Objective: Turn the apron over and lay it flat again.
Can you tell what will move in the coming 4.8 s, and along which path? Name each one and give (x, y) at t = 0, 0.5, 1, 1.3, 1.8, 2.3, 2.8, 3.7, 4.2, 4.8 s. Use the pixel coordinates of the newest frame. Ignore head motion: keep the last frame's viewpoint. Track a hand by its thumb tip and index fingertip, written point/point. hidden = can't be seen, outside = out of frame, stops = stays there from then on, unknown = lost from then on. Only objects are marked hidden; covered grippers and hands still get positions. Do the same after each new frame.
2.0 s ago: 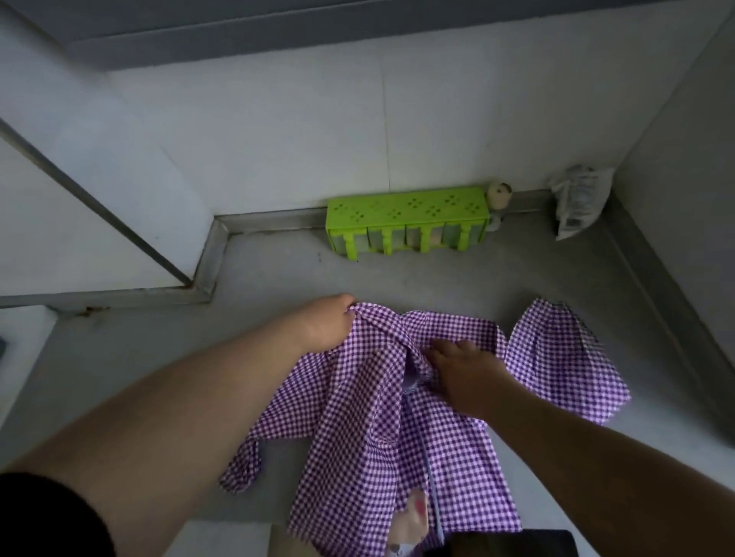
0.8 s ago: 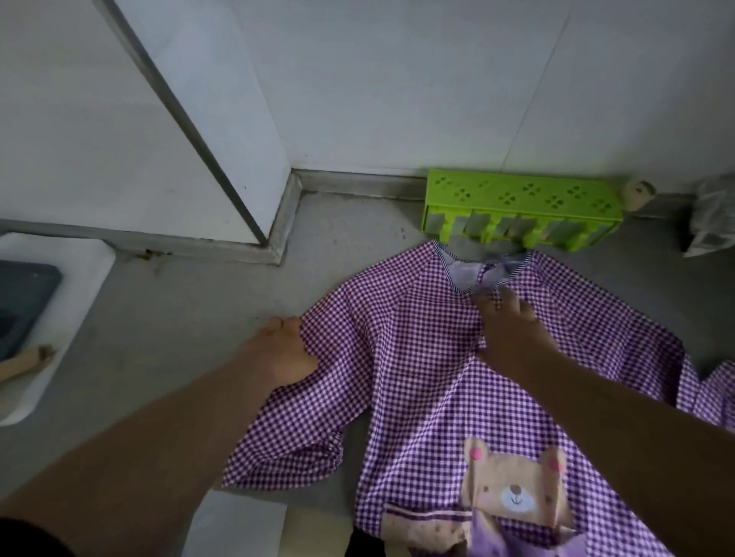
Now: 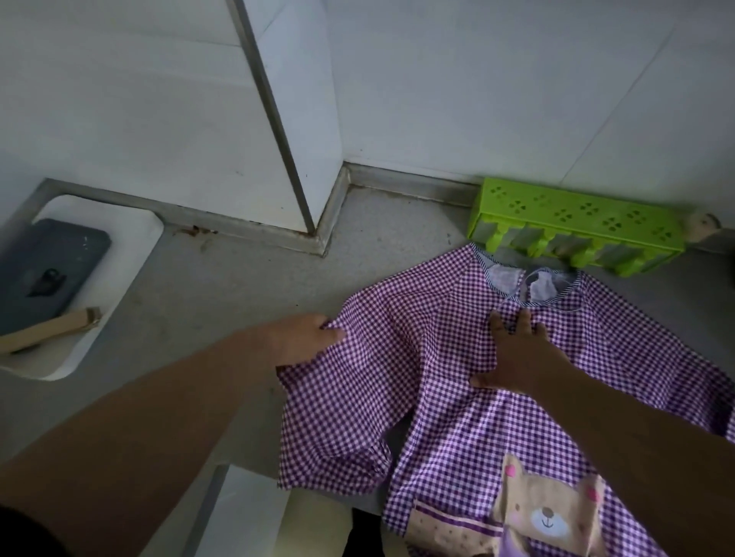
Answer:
purple gingham apron with sleeves: (500, 396) (486, 391) (480, 388) (478, 385) (480, 384) (482, 385) (472, 382) (494, 392) (505, 395) (507, 399)
left hand: (345, 329)/(328, 329) (279, 356)/(277, 352) (271, 287)/(272, 269) (330, 364)/(332, 336) (327, 365)/(316, 314) (303, 337)/(275, 305) (287, 340)/(253, 290) (374, 372)/(351, 366) (399, 389)/(386, 377) (401, 427)/(387, 405)
right hand: (464, 379)/(495, 307) (456, 368)/(496, 303) (455, 365)/(498, 302) (457, 367)/(497, 301) (463, 367)/(498, 301) (442, 362)/(452, 315) (446, 377)/(451, 310) (458, 433)/(482, 353) (465, 430)/(485, 349) (469, 432)/(486, 347)

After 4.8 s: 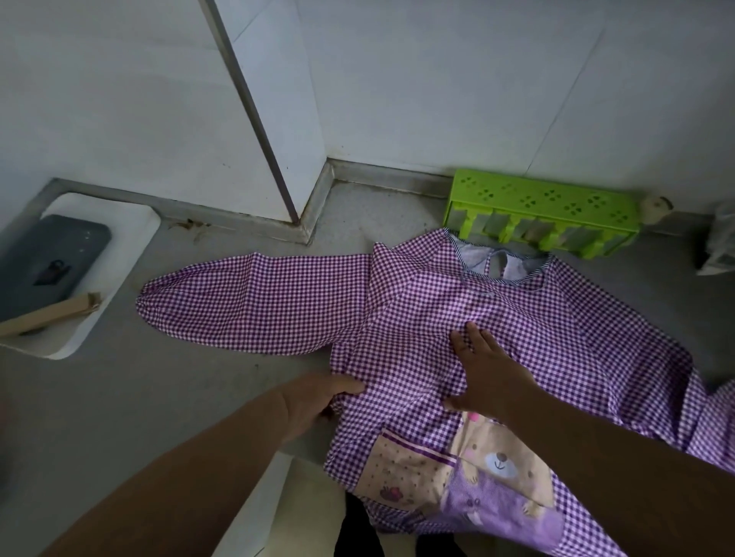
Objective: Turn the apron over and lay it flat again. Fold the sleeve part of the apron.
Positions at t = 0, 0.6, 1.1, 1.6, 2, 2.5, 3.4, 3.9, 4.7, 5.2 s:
purple gingham apron with sleeves: (471, 368) (469, 373) (468, 373) (464, 364) (454, 362) (465, 364) (479, 372) (473, 369) (451, 369) (432, 366)
left hand: (371, 391)/(363, 378) (325, 463)/(307, 459) (326, 454)/(302, 457) (347, 353)/(333, 320) (390, 388)/(403, 322) (441, 408)/(450, 327) (459, 404)/(468, 330) (439, 398)/(443, 322) (326, 311)/(319, 294) (236, 315)/(189, 328)
right hand: (438, 400)/(457, 324) (438, 398)/(458, 323) (436, 394)/(459, 321) (445, 403)/(455, 326) (464, 391)/(458, 334) (594, 415)/(609, 377) (528, 419)/(542, 357) (502, 396)/(514, 337) (411, 361)/(421, 299) (407, 363)/(417, 297)

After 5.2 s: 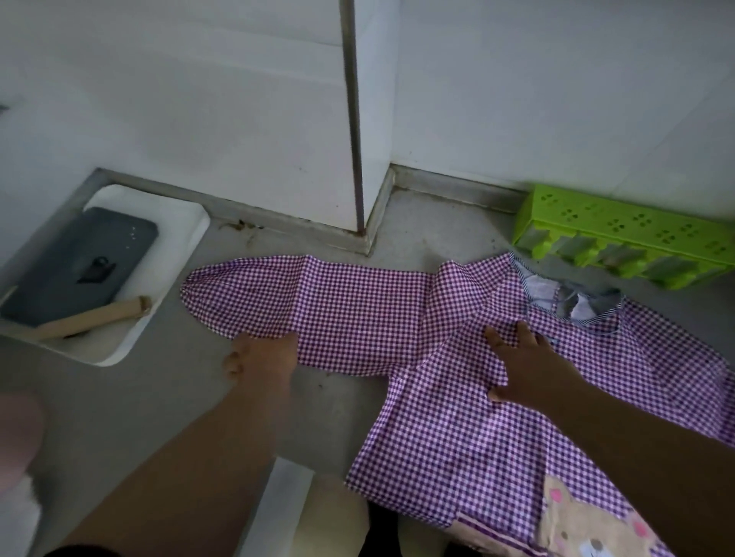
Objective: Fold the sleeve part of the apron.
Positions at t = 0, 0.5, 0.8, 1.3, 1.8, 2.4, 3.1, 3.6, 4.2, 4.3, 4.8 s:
purple gingham apron with sleeves: (505, 396) (499, 393) (515, 396) (555, 416) (570, 425) (584, 433) (586, 436) (573, 436) (600, 441) (616, 444) (599, 443)
left hand: (294, 329)/(241, 339) (282, 319)/(271, 322) (295, 244)/(295, 248) (448, 392)/(461, 358) (451, 409)/(468, 368) (445, 405)/(470, 359) (518, 415)/(534, 365) (577, 433)/(587, 403) (572, 424)/(600, 402) (585, 423)/(608, 403) (661, 414)/(640, 388)
right hand: (481, 392)/(489, 320) (476, 390)/(486, 318) (482, 390)/(502, 321) (515, 373)/(531, 349) (622, 340)/(606, 353) (674, 424)/(669, 446) (622, 435)/(642, 388) outside outside outside outside

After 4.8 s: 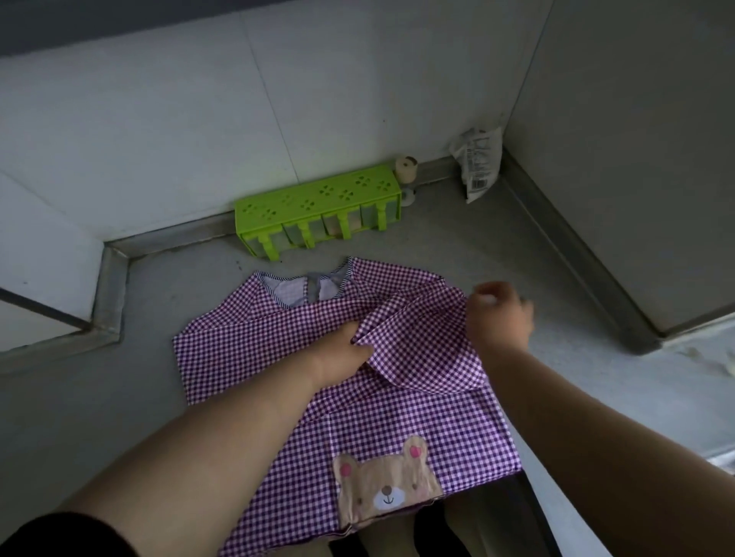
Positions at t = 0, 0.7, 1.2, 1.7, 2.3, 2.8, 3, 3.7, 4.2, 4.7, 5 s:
purple gingham apron with sleeves: (345, 396) (336, 402) (327, 419) (329, 421) (321, 421) (323, 420) (328, 408) (319, 391) (314, 390) stops
left hand: (376, 343)/(373, 327) (351, 310)/(356, 337) (330, 375)/(329, 369) (243, 362)/(255, 363) (186, 426)/(184, 441) (201, 413)/(176, 419) (205, 395)/(195, 389) (261, 405)/(255, 360) (249, 401)/(246, 360) (239, 397)/(242, 379) (241, 407)/(261, 366)
right hand: (476, 293)/(473, 289) (365, 316)/(352, 325) (376, 355)/(353, 362) (369, 370)/(368, 326) (345, 398)/(352, 312) (348, 376)/(351, 306) (355, 355)/(359, 290) (331, 362)/(336, 291) (342, 374)/(353, 309) (355, 367)/(336, 335) (352, 372)/(331, 338)

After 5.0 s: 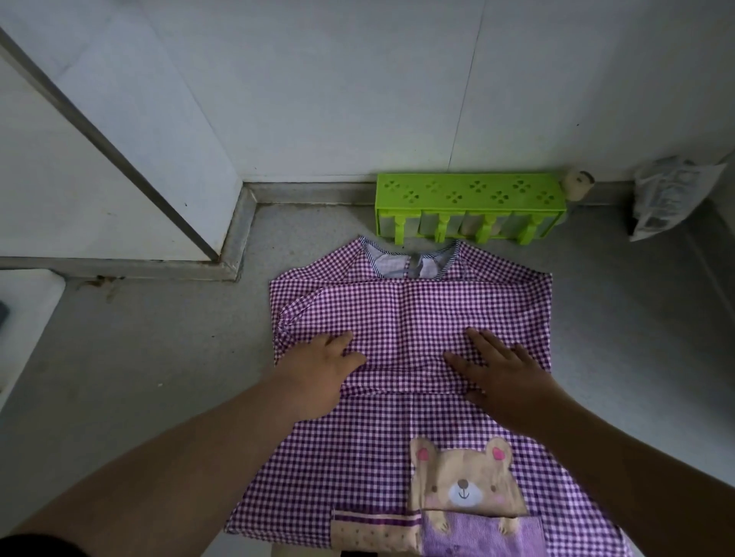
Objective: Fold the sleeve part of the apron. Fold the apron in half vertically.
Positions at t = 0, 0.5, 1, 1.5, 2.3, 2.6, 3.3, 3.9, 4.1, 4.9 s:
purple gingham apron with sleeves: (416, 396) (445, 386) (436, 404) (421, 425) (426, 434) (423, 442) (418, 538) outside outside (446, 540)
left hand: (339, 384)/(365, 349) (308, 429)/(292, 374) (295, 457)/(255, 441) (250, 492)/(246, 470) (260, 516)/(261, 518) (280, 502)/(285, 494) (278, 539)/(289, 524) outside outside/(347, 493) (364, 556)/(378, 526)
right hand: (462, 389)/(447, 345) (479, 359)/(466, 314) (403, 507)/(396, 414) (405, 475)/(426, 404) outside outside outside outside outside outside

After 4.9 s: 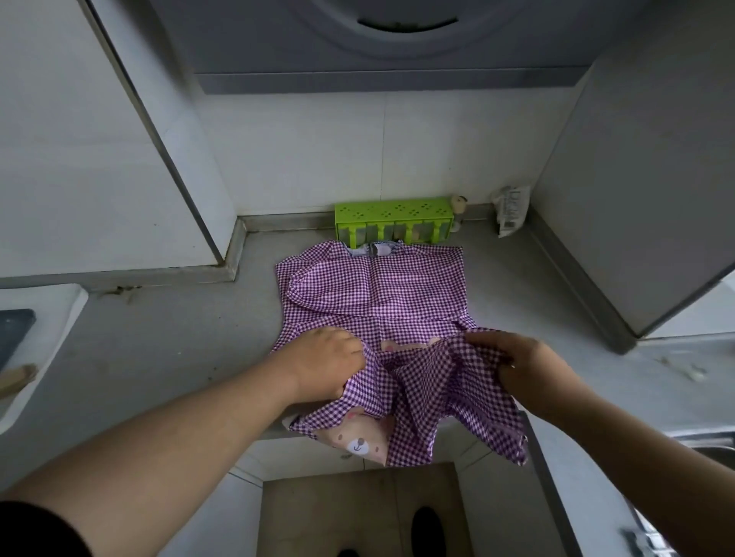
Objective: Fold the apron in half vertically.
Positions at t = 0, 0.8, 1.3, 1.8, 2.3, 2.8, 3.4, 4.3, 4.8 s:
purple gingham apron with sleeves: (390, 347) (386, 351) (400, 326) (391, 344) (385, 302) (384, 315) (382, 314) stops
left hand: (348, 373)/(354, 365) (322, 387)/(327, 379) (306, 311)/(314, 327) (304, 307)/(309, 326) (285, 236)/(289, 251) (298, 290)/(280, 274) (332, 330)/(319, 300) (398, 353)/(396, 321) (340, 347)/(320, 314)
right hand: (494, 365)/(463, 346) (468, 396)/(467, 392) (525, 276)/(519, 282) (485, 297)/(478, 300) (468, 225)/(469, 230) (452, 263)/(454, 246) (429, 308)/(436, 300) (487, 347)/(490, 359) (440, 342)/(442, 309)

